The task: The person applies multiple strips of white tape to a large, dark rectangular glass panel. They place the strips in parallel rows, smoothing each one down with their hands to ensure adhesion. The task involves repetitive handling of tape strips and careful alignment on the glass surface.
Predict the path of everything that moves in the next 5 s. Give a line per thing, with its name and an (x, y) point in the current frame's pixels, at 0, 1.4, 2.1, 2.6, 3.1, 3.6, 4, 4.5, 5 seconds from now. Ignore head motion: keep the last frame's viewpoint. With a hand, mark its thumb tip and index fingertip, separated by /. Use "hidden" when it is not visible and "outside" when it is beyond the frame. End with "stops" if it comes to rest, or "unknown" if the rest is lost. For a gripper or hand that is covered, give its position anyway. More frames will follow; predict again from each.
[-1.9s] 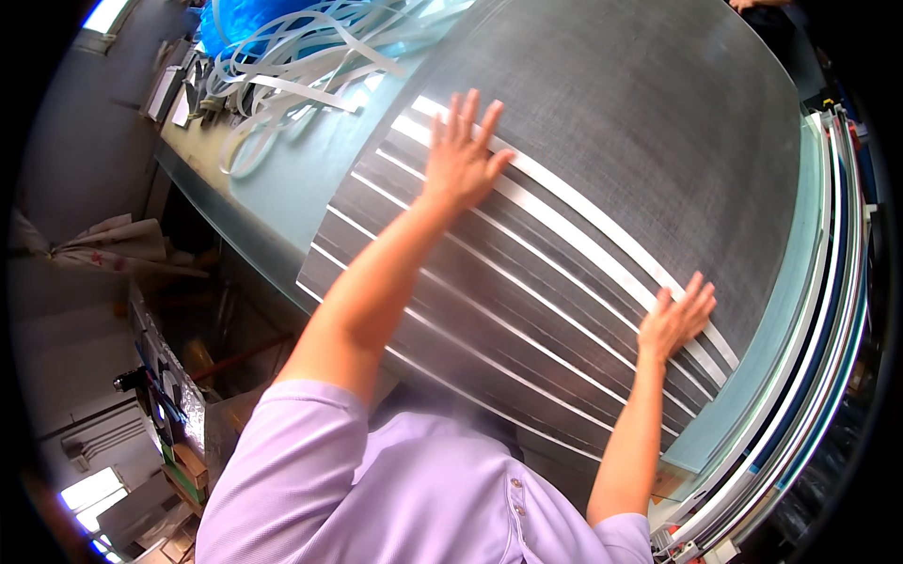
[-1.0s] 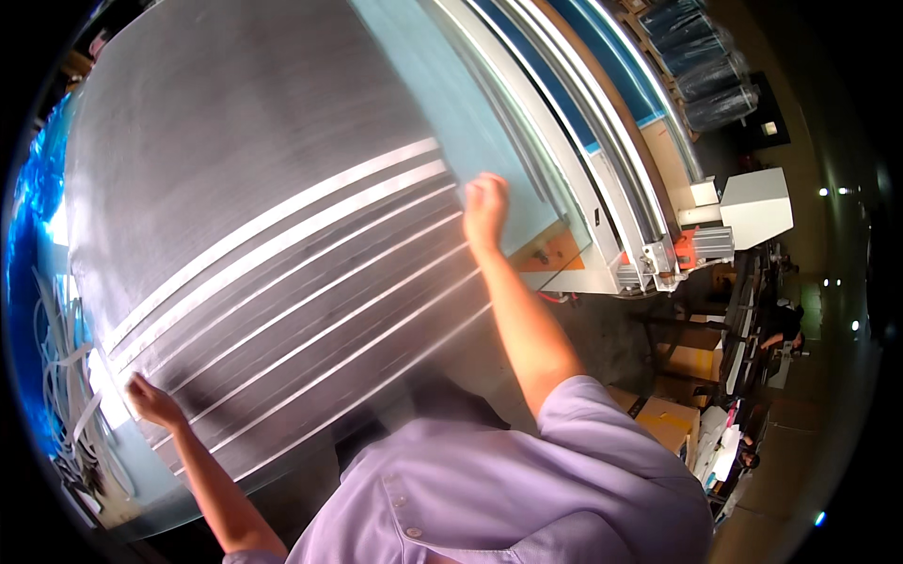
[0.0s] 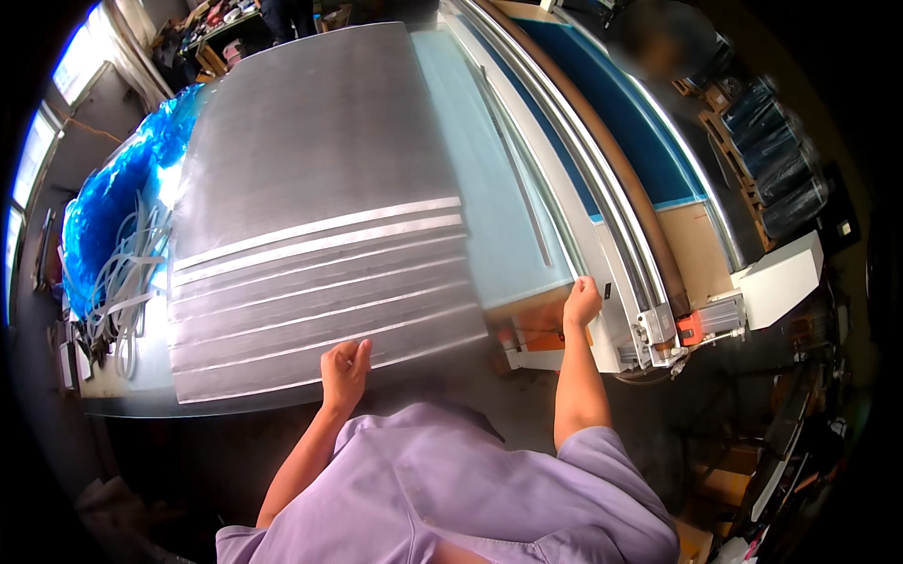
long dark tape strip: (536, 176) (399, 258) (384, 258) (563, 100) (464, 191) (318, 273) (318, 275) (346, 227) (356, 230)
left hand: (368, 341)/(361, 363) (420, 344)/(417, 357) (421, 352)/(410, 359) (426, 219)/(429, 218) (310, 232)/(318, 218) (264, 250)/(260, 225) (276, 301)/(278, 304) (257, 250)/(256, 233) (420, 232)/(418, 238)
right hand: (578, 280)/(581, 280) (449, 333)/(429, 342) (437, 342)/(432, 351) (409, 299)/(414, 289) (466, 180)/(459, 180) (372, 267)/(369, 266) (437, 252)/(431, 250) (445, 234)/(450, 235) (458, 224)/(457, 228)

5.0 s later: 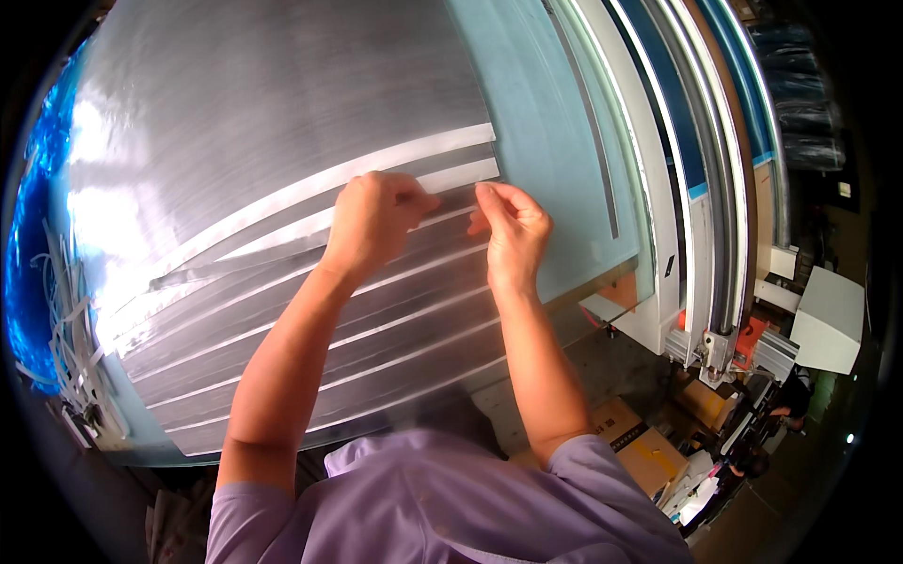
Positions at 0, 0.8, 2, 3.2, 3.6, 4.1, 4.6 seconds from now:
long dark tape strip: (310, 241) (359, 190) (274, 212) (232, 247) (198, 281) (128, 320) (101, 340)
left hand: (425, 200)/(421, 206) (443, 171)/(431, 181) (299, 229)/(284, 247) (308, 221)/(288, 240) (313, 216)/(292, 232) (173, 303)/(165, 313) (131, 318)/(130, 327)
right hand: (494, 182)/(489, 182) (510, 183)/(510, 182) (505, 177)/(504, 174) (396, 127)/(422, 75) (454, 90)/(479, 60) (317, 152)/(336, 103) (334, 142)/(350, 99)

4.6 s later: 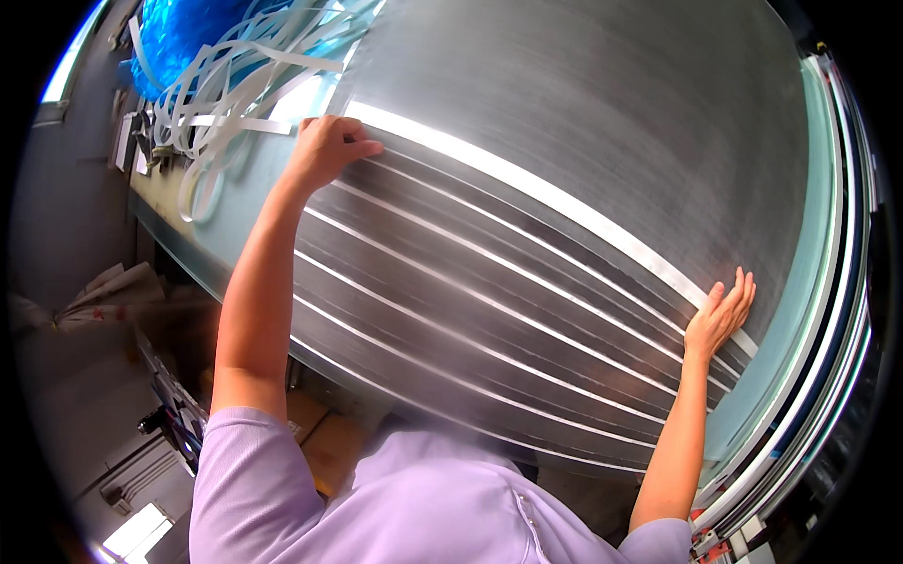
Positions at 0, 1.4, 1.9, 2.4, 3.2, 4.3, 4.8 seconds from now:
long dark tape strip: (543, 220) (596, 227) stops
long dark tape strip: hidden hidden hidden hidden (787, 339) (741, 455) (673, 369)
white tape backing strip: hidden hidden hidden hidden hidden (643, 349) (528, 211)
left hand: (377, 147)/(360, 151) (607, 190)/(598, 131) (407, 84)/(382, 45) (333, 75)/(315, 62) (610, 414)/(620, 401) (641, 462)/(635, 465) (276, 227)/(267, 211)
right hand: (721, 282)/(742, 267) (599, 191)/(627, 160) (725, 292)/(756, 284) (730, 296)/(754, 293) (723, 420)/(724, 422) (673, 511)/(672, 501) (706, 478)/(709, 474)

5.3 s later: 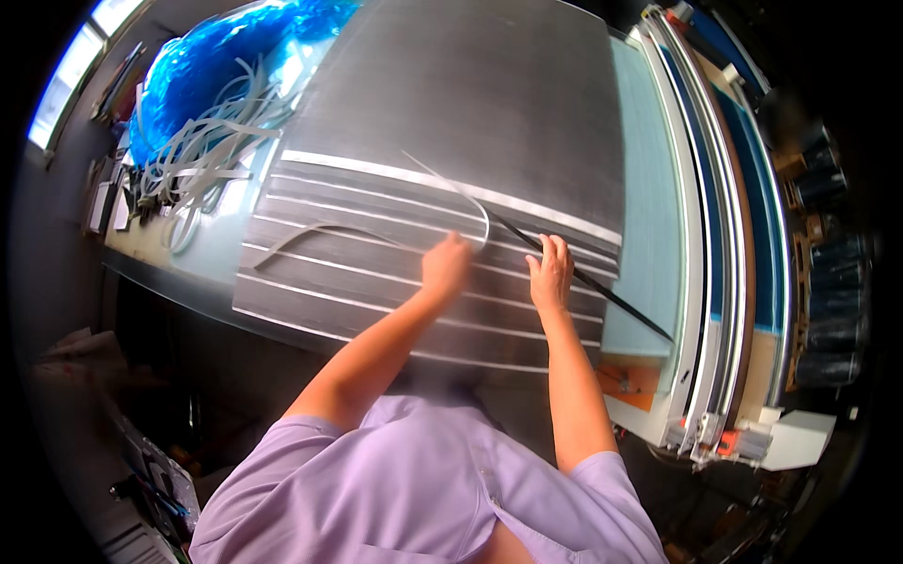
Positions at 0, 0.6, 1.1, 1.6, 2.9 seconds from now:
long dark tape strip: (586, 279) (573, 192) (591, 233) (523, 215) (522, 225)
white tape backing strip: (416, 250) (212, 147) (237, 178) stops
left hand: (466, 256)/(463, 256) (224, 105)/(208, 97) (502, 265)/(507, 277) (422, 204)/(433, 193) (584, 245)/(577, 248)
right hand: (533, 261)/(541, 245) (575, 211)/(573, 218) (650, 194)/(647, 185) (613, 249)/(607, 235) (613, 251)/(599, 254)

